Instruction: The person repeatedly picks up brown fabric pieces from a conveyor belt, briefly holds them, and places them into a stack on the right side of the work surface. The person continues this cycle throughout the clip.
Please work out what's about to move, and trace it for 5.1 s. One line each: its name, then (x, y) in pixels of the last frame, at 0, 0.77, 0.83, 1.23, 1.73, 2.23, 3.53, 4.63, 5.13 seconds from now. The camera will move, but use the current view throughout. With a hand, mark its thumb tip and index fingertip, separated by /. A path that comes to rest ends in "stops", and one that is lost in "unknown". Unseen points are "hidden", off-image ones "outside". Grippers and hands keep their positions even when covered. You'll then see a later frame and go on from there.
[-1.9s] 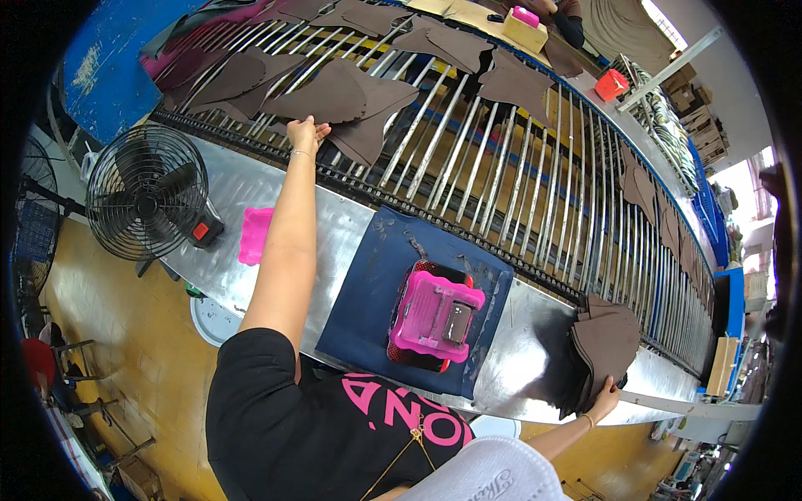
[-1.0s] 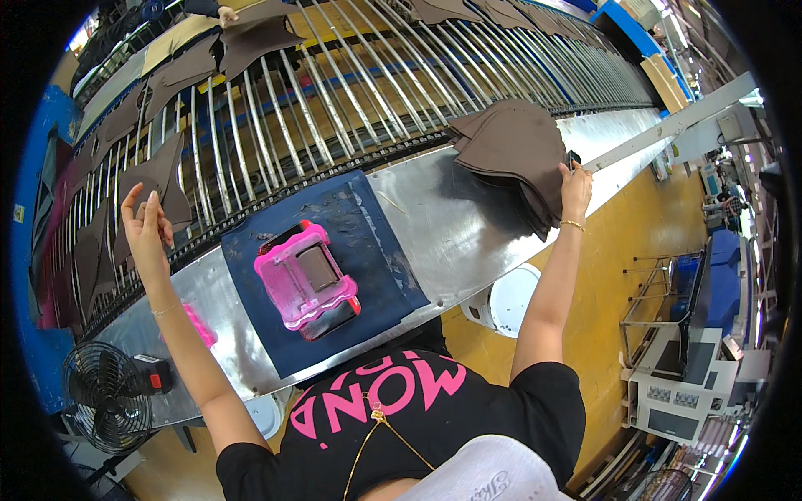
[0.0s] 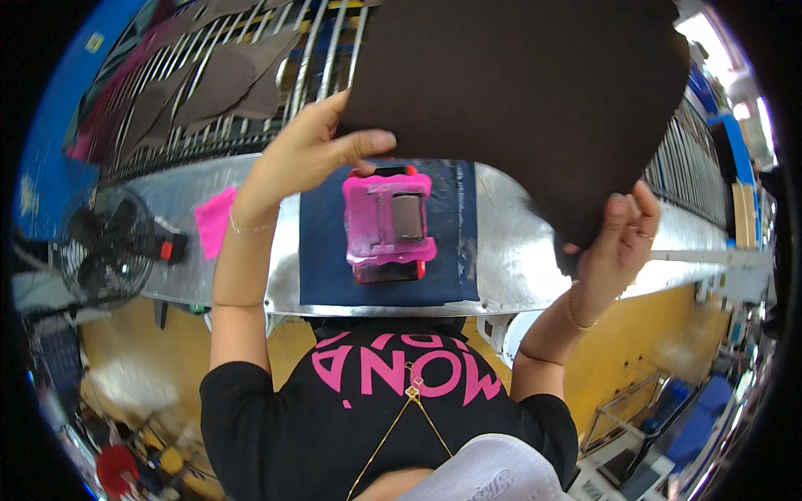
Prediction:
brown fabric piece: (533, 88) (423, 164) (433, 170) (558, 209) (422, 47) (347, 81) stops
brown fabric piece: hidden (602, 183) (602, 183) (602, 183) (602, 183) (602, 183) (563, 62) (529, 205) (594, 171)
left hand: (391, 139)/(395, 110) (282, 197)/(281, 192) (305, 197)/(304, 194) (419, 207)/(416, 198) (252, 110)/(247, 89) (205, 164)/(197, 145) (305, 116)/(297, 82) (379, 205)/(381, 194) (452, 147)/(446, 121)
right hand: (614, 196)/(625, 178) (483, 221)/(482, 214) (495, 224)/(497, 219) (596, 250)/(595, 244) (500, 108)/(504, 97) (468, 87)/(483, 86) (619, 176)/(618, 169) (539, 243)/(543, 239) (663, 189)/(672, 170)

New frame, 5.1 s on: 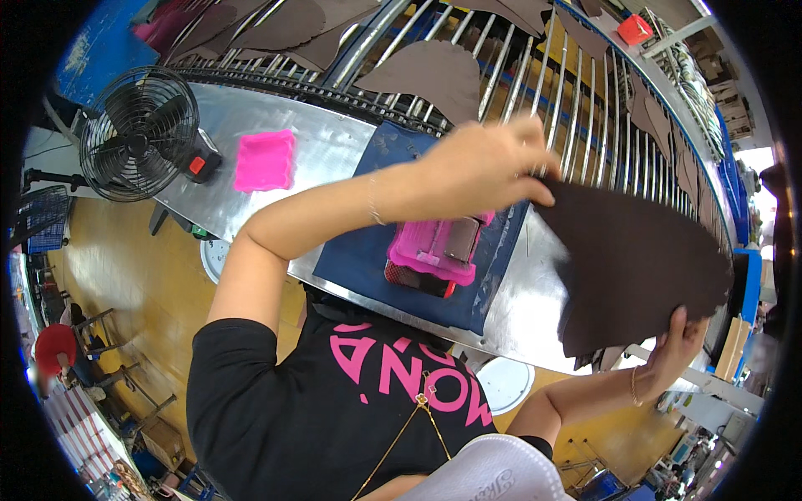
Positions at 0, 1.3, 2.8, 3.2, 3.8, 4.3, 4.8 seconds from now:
brown fabric piece: (633, 263) (398, 58) (398, 58) (398, 58) (398, 58) (398, 58) hidden
brown fabric piece: hidden (629, 281) (470, 121) (488, 185) (609, 319) (605, 124) (426, 22)
left hand: (536, 194)/(541, 168) (299, 98)/(292, 107) (268, 110)/(268, 95) (348, 173)/(344, 162) (508, 276)/(520, 256) (555, 90)/(550, 75) (416, 56)/(404, 45)
right hand: (683, 303)/(695, 289) (625, 307)/(637, 316) (474, 227)/(481, 212) (523, 269)/(523, 257) (629, 359)/(628, 358) (681, 330)/(698, 326) (628, 337)/(629, 345)

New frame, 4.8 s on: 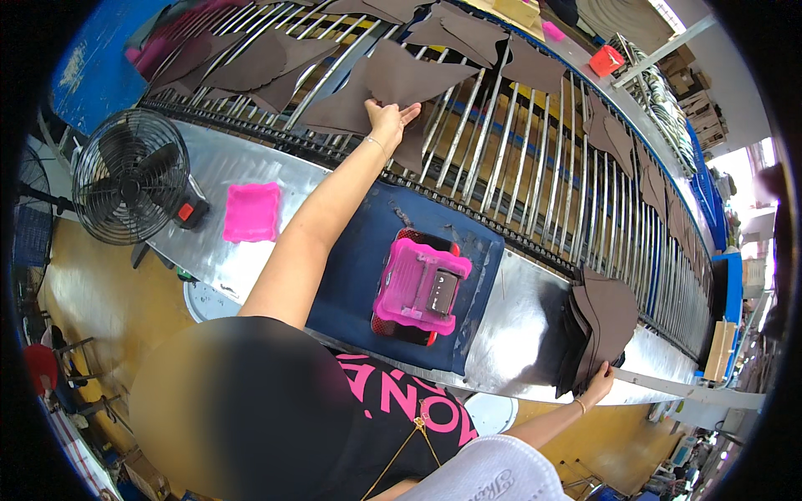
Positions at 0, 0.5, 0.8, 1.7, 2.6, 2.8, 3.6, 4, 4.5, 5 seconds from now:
brown fabric piece: (407, 78) (398, 100) (398, 100) (398, 100) (398, 100) hidden hidden hidden hidden hidden
brown fabric piece: (609, 318) (614, 317) (633, 267) (479, 282) (602, 238) (448, 82) (385, 103) stops
brown fabric piece: hidden hidden hidden (605, 319) (605, 319) (605, 319) (605, 319) (606, 318) (609, 318) (618, 221)
left hand: (396, 107)/(384, 94) (371, 108)/(387, 119) (417, 155)/(421, 119) (352, 235)/(348, 231) (547, 173)/(540, 145) (390, 88)/(377, 75) (358, 96)/(333, 86) (388, 115)/(372, 83) (396, 136)/(384, 102) (453, 206)/(457, 159)
right hand: (607, 360)/(609, 367) (616, 358)/(623, 362) (630, 324)/(644, 320) (502, 309)/(503, 302) (642, 361)/(649, 353) (606, 361)/(612, 371) (599, 355)/(604, 369) (601, 366)/(607, 369) (597, 350)/(610, 363) (602, 309)/(600, 299)

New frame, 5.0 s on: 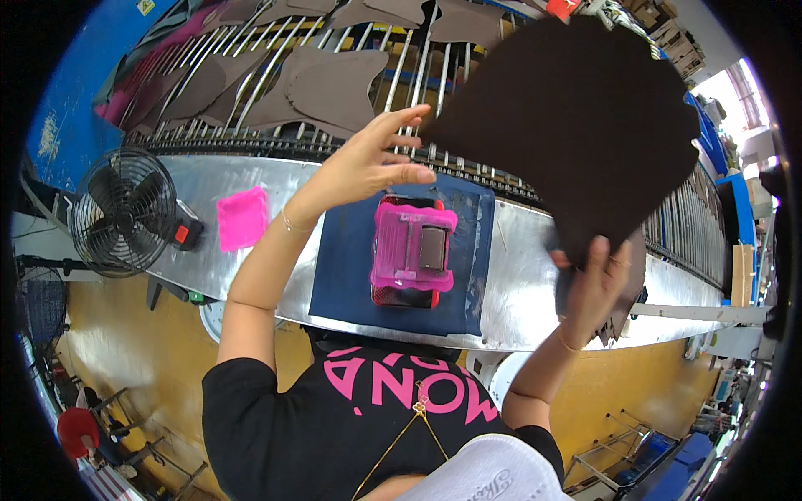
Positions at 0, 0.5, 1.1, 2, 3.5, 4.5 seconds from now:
brown fabric piece: (583, 125) (411, 128) (529, 249) (455, 115) (435, 120) (435, 120)
brown fabric piece: hidden (616, 251) (616, 251) (616, 251) (619, 258) (626, 172)
left hand: (423, 160)/(419, 116) (248, 169)/(249, 162) (402, 230)/(402, 219) (273, 127)/(265, 103) (309, 150)/(304, 122) (381, 159)/(369, 114)
right hand: (604, 237)/(601, 228) (442, 243)/(445, 238) (544, 285)/(544, 282) (502, 147)/(504, 141) (616, 300)/(625, 312) (634, 248)/(640, 238)

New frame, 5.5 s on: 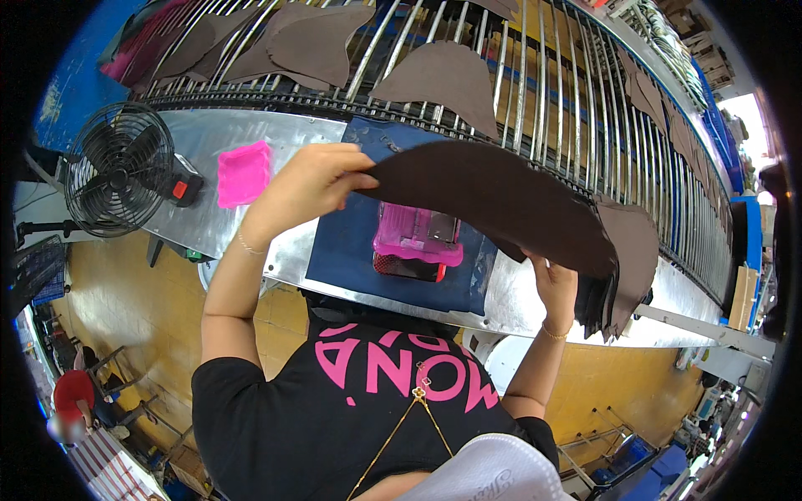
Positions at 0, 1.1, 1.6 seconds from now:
brown fabric piece: (508, 200) (454, 42) (426, 60)
left hand: (368, 180)/(363, 175) (249, 86)/(234, 59) (251, 111)/(234, 83)
right hand: (530, 253)/(532, 243) (476, 80)/(484, 71) (519, 106)/(515, 105)

